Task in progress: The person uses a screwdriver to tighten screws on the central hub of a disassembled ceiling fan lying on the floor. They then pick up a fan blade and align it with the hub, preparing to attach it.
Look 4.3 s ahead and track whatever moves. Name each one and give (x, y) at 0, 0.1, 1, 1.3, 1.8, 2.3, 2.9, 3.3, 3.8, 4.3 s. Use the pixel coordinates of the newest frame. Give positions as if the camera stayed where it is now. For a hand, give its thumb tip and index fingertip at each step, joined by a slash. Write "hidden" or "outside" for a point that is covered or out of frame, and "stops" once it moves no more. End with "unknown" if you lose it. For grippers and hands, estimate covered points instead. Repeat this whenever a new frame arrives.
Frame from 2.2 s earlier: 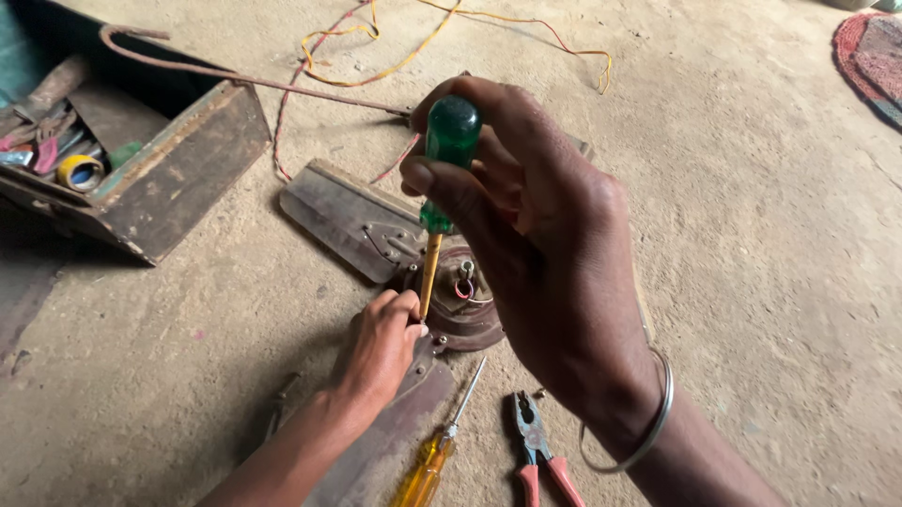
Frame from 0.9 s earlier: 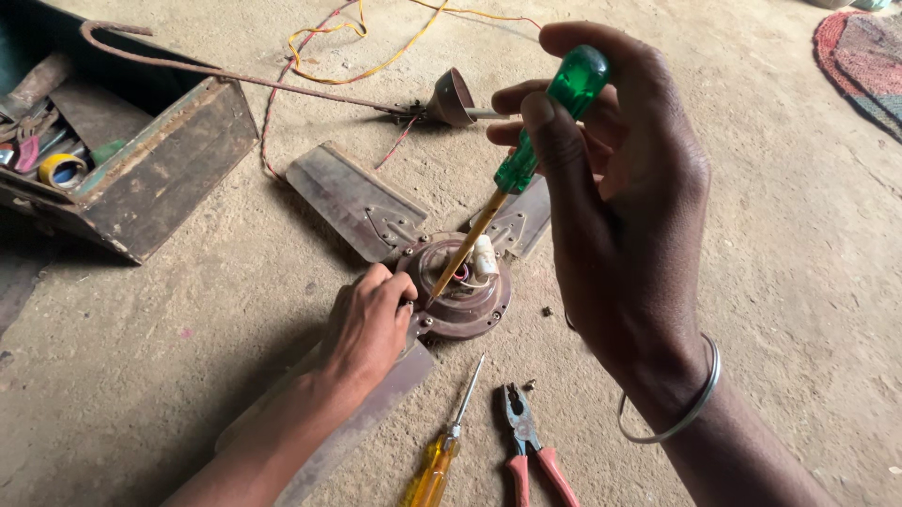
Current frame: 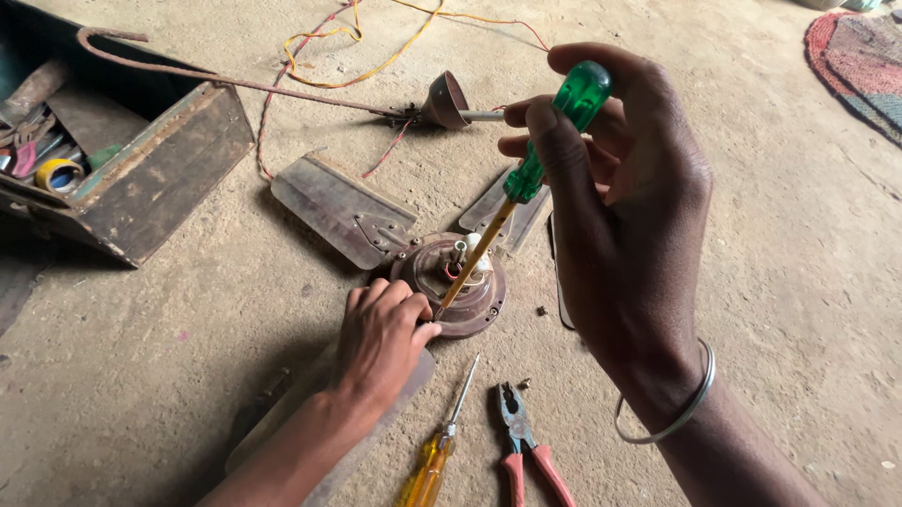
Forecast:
green-handled screwdriver: (521, 187) (520, 188) (509, 190) (510, 184) (501, 185) (468, 208) (442, 210) (445, 201) (446, 210) (447, 213)
left hand: (436, 333)/(423, 312) (435, 327)/(424, 318) (432, 329)/(423, 318) (432, 330)/(423, 319) (432, 331)/(423, 320) (431, 337)/(421, 327) (429, 340)/(422, 328) (428, 339)/(423, 327) (429, 341)/(421, 327) (453, 287)/(423, 241)
right hand: (542, 112)/(557, 59) (538, 111)/(558, 58) (525, 114)/(545, 52) (529, 111)/(547, 48) (514, 117)/(532, 42) (429, 173)/(517, 81) (408, 175)/(457, 127) (421, 173)/(477, 139) (433, 161)/(479, 168) (424, 170)/(479, 166)

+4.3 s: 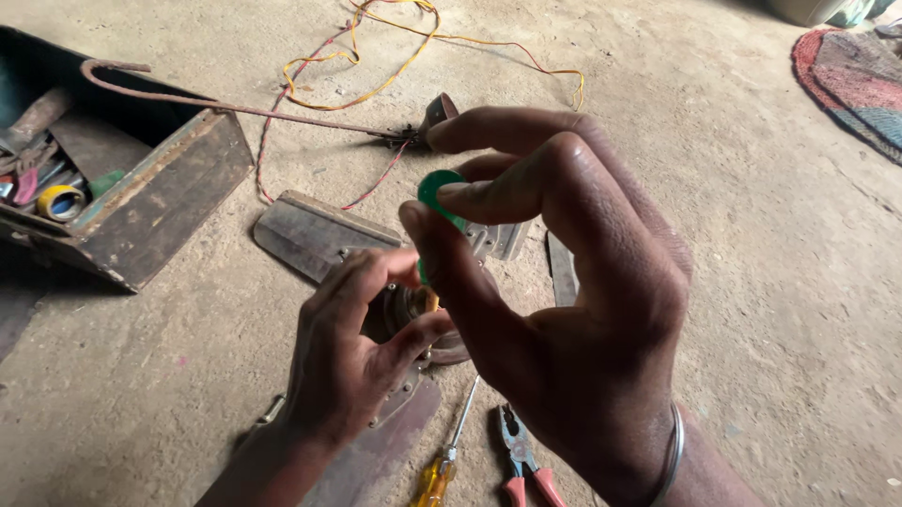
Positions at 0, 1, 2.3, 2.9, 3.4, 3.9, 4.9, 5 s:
green-handled screwdriver: (433, 261) (446, 259) (421, 256) (417, 253) (411, 254) (414, 259) (458, 232) (456, 230)
left hand: (446, 317)/(416, 271) (447, 302)/(443, 255) (445, 281)/(439, 245) (443, 272)/(439, 231) (440, 275)/(444, 239) (444, 281)/(440, 241) (439, 363)/(433, 345) (436, 371)/(431, 355)
right hand: (410, 219)/(462, 216) (398, 244)/(418, 184) (420, 231)/(421, 155) (415, 226)/(427, 150) (407, 225)/(413, 155) (407, 228)/(399, 149) (392, 194)/(437, 165) (393, 192)/(437, 155)

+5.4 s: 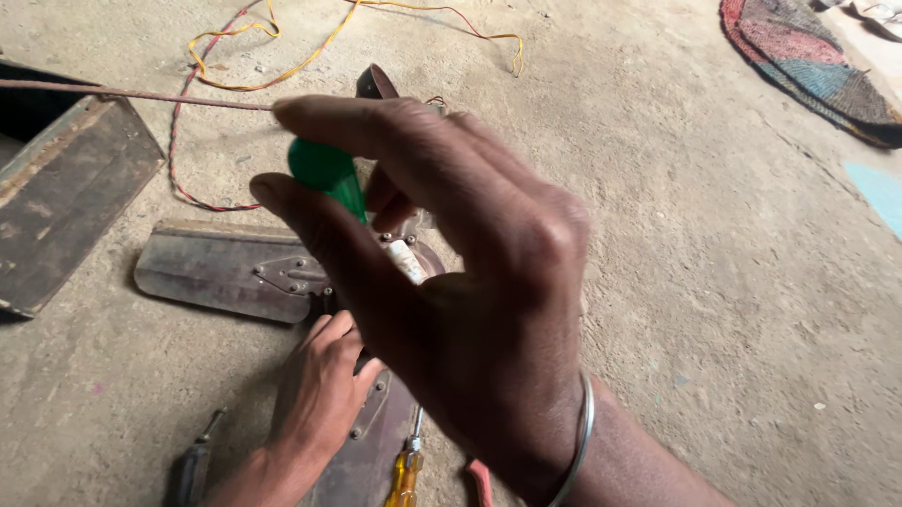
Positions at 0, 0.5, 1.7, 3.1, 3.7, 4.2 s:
green-handled screwdriver: (350, 214) (371, 218) (332, 206) (343, 218) (336, 234) (321, 225)
right hand: (271, 203)/(303, 141) (321, 188)/(316, 137) (301, 208)/(310, 176) (251, 196)/(307, 156) (302, 234)/(340, 173) (324, 260)/(287, 186)

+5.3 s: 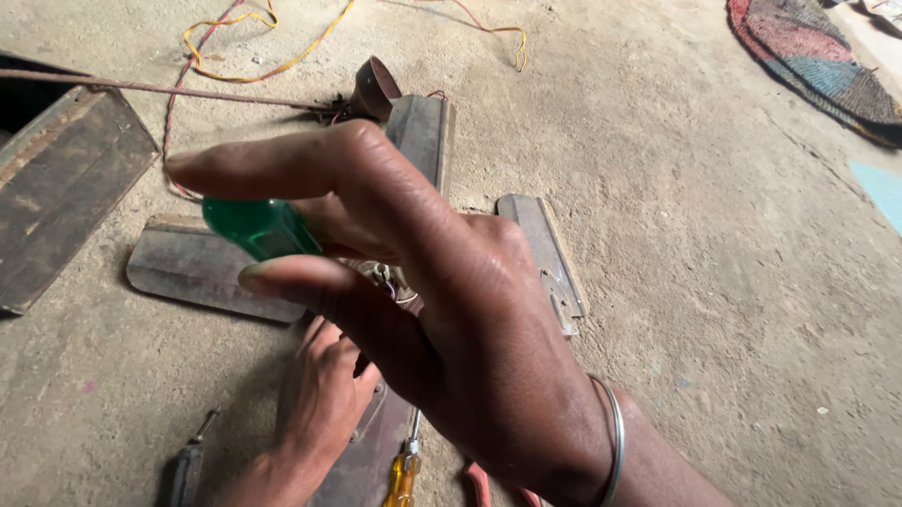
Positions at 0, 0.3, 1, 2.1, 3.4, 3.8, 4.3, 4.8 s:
green-handled screwdriver: (289, 249) (296, 243) (317, 265) (324, 206) (357, 205) (357, 211) (368, 211) (392, 229)
left hand: (386, 359)/(381, 331) (387, 361)/(379, 333) (391, 364)/(376, 347) stops
right hand: (273, 265)/(224, 175) (304, 281)/(262, 185) (308, 252)/(244, 182) (302, 225)/(254, 124) (370, 246)/(358, 127) (361, 251)/(357, 129) (372, 252)/(370, 137) (380, 239)/(361, 139)

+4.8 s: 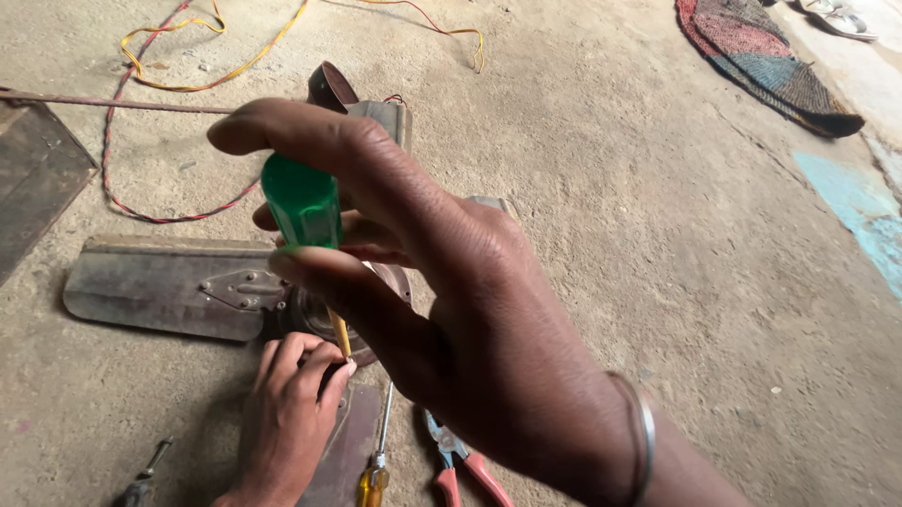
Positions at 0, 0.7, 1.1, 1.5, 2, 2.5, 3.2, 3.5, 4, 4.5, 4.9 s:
green-handled screwdriver: (316, 251) (287, 252) (275, 260) (266, 252) (208, 263) (263, 266) (289, 243) (285, 242) (277, 251) (271, 252) (282, 247)
left hand: (351, 369)/(341, 358) (350, 368)/(338, 358) (347, 367)/(337, 354) (348, 367)/(337, 353) (330, 373)/(317, 354) (328, 373)/(307, 345) (304, 358)/(296, 347) stops
right hand: (305, 261)/(268, 152) (291, 281)/(253, 151) (271, 284)/(227, 156) (253, 284)/(227, 148) (217, 313)/(169, 186) (245, 269)/(252, 160) (281, 234)/(293, 107) (273, 230)/(282, 102) (268, 234)/(278, 112) (266, 241)/(266, 108) (273, 238)/(277, 106)

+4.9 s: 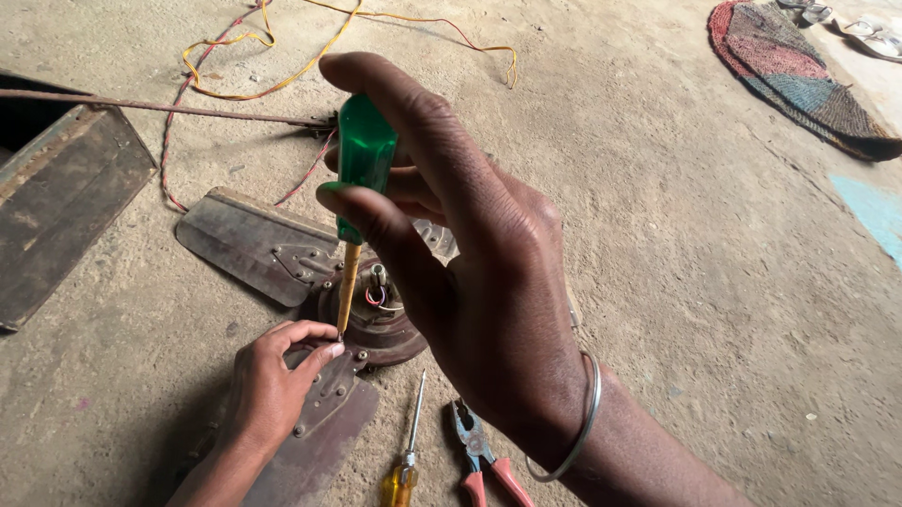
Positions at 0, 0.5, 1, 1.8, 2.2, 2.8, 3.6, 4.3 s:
green-handled screwdriver: (355, 223) (333, 240) (336, 237) (453, 253) (452, 313) (449, 375) (439, 406) (475, 387)
left hand: (337, 352)/(333, 341) (334, 354)/(328, 341) (329, 348)/(326, 329) (326, 321)/(324, 303) (395, 338)/(388, 331) (417, 413)/(408, 395) (408, 433)/(409, 391) (501, 366)/(483, 361)
right hand: (345, 216)/(363, 98) (311, 213)/(325, 132) (301, 206)/(334, 128) (479, 158)/(483, 109) (498, 248)/(499, 236) (497, 345)/(493, 335) (543, 315)/(538, 310) (538, 328)/(567, 304)

